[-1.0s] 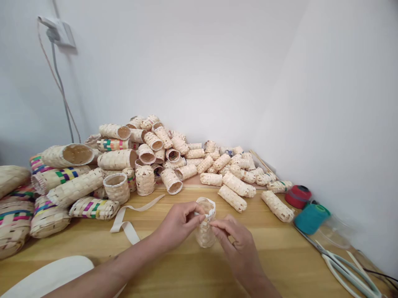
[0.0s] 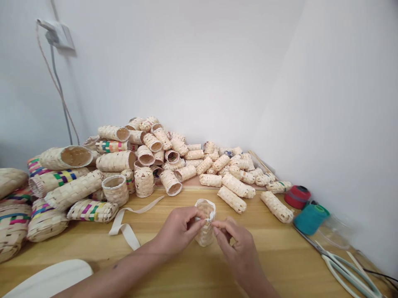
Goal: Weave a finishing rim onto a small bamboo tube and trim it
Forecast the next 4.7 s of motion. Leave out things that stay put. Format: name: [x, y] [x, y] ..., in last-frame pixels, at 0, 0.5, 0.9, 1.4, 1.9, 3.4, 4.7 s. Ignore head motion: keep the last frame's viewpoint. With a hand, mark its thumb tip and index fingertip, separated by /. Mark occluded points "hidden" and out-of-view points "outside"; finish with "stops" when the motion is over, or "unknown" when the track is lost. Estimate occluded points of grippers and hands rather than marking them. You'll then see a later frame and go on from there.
left hand: [204, 221]/[205, 228] [204, 220]/[205, 226] [206, 227]/[207, 232] [207, 233]/[212, 236] [209, 234]/[211, 240] [210, 228]/[215, 232] [206, 222]/[208, 227]
right hand: [215, 227]/[209, 229] [215, 228]/[207, 227] [214, 227]/[211, 237] [218, 226]/[211, 225] [240, 221]/[232, 228] [219, 227]/[211, 223] [217, 227]/[211, 226]

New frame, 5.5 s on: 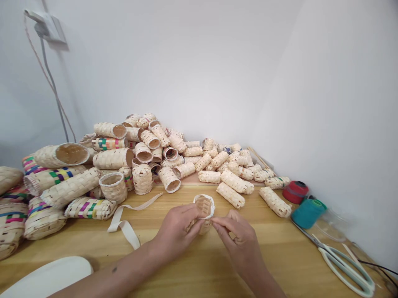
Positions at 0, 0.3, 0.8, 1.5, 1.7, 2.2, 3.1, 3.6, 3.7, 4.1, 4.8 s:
small woven bamboo tube: [203, 214] [204, 219] [204, 219] [203, 210] [200, 205] [206, 214] [213, 223] [208, 218] stops
left hand: [203, 220]/[207, 223] [203, 218]/[207, 222] [203, 219]/[208, 222] [206, 224]/[209, 229] [202, 218]/[204, 221] [209, 233]/[210, 235] [213, 234]/[216, 243] [212, 230]/[217, 222] [213, 231]/[215, 226] [207, 228]/[207, 233] [210, 228]/[208, 236]
right hand: [216, 223]/[209, 222] [215, 223]/[209, 225] [215, 223]/[209, 225] [213, 222]/[213, 234] [213, 222]/[208, 221] [215, 222]/[211, 225] [230, 215]/[227, 223] [228, 218]/[221, 223] [225, 219]/[220, 224] [224, 221]/[220, 224] [256, 217]/[253, 218]

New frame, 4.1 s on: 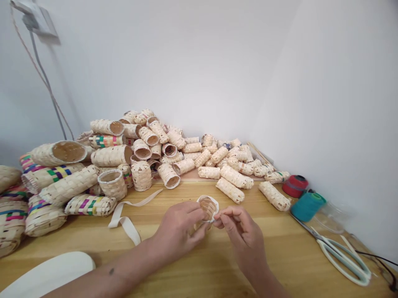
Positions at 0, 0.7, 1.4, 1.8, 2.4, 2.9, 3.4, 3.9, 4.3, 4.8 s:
small woven bamboo tube: [206, 213] [209, 215] [211, 268] [220, 278] [211, 235] [207, 227] [206, 221] [205, 219] [203, 214] [201, 204]
left hand: [206, 222]/[206, 227] [209, 223]/[208, 230] [219, 238]/[221, 251] [223, 254]/[225, 268] [216, 231]/[220, 240] [208, 213]/[210, 216] [205, 210]/[207, 213] [205, 210]/[206, 215] [204, 212]/[207, 214] [202, 214]/[208, 217]
right hand: [224, 215]/[219, 218] [255, 211]/[252, 212] [237, 206]/[232, 211] [242, 201]/[238, 204] [223, 239]/[216, 243] [217, 218]/[211, 222] [216, 218]/[209, 216] [216, 218]/[209, 217] [217, 219]/[209, 218] [217, 220]/[209, 223]

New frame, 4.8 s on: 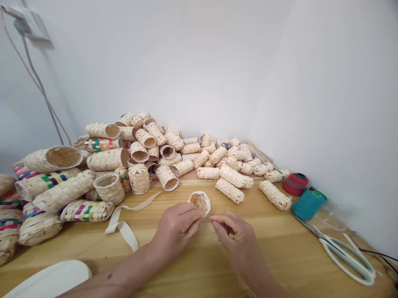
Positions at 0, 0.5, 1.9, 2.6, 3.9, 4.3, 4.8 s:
small woven bamboo tube: [199, 206] [198, 207] [211, 229] [205, 221] [203, 219] stops
left hand: [200, 217]/[207, 219] [200, 218]/[206, 223] [215, 247]/[215, 252] [207, 221]/[213, 225] [202, 211]/[203, 217] stops
right hand: [216, 222]/[208, 226] [214, 220]/[208, 226] [223, 212]/[222, 222] [239, 217]/[232, 220] [212, 220]/[206, 219] stops

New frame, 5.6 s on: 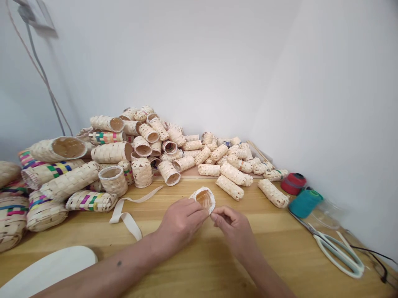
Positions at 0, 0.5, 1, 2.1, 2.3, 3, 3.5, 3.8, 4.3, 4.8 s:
right hand: [212, 213]/[210, 219] [214, 213]/[210, 217] [223, 208]/[216, 209] [217, 224]/[210, 229] [213, 230]/[206, 235] [214, 212]/[210, 213] [214, 213]/[208, 213] [215, 214]/[208, 213] [214, 214]/[210, 222] [218, 209]/[214, 208]

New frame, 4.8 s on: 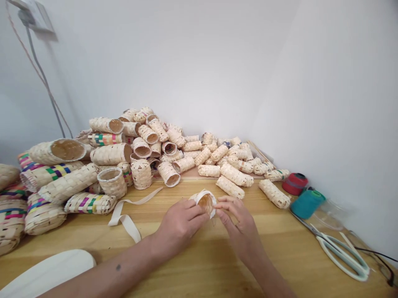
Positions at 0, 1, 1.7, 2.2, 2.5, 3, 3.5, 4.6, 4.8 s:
small woven bamboo tube: [204, 204] [204, 203] [205, 213] [204, 212] [205, 212] [203, 209] [202, 209] [199, 199] [202, 203]
left hand: [205, 218]/[210, 219] [206, 216]/[210, 220] [204, 208]/[207, 209] [204, 207]/[204, 212] [204, 208]/[204, 213] [204, 209]/[205, 215] [204, 208]/[204, 214] [202, 212]/[206, 213] [205, 217]/[209, 218]
right hand: [218, 210]/[214, 210] [218, 223]/[216, 223] [218, 214]/[211, 212] [217, 214]/[209, 210] [217, 215]/[209, 210] [217, 215]/[209, 212] [217, 215]/[209, 213] [213, 214]/[211, 211] [215, 214]/[211, 210]

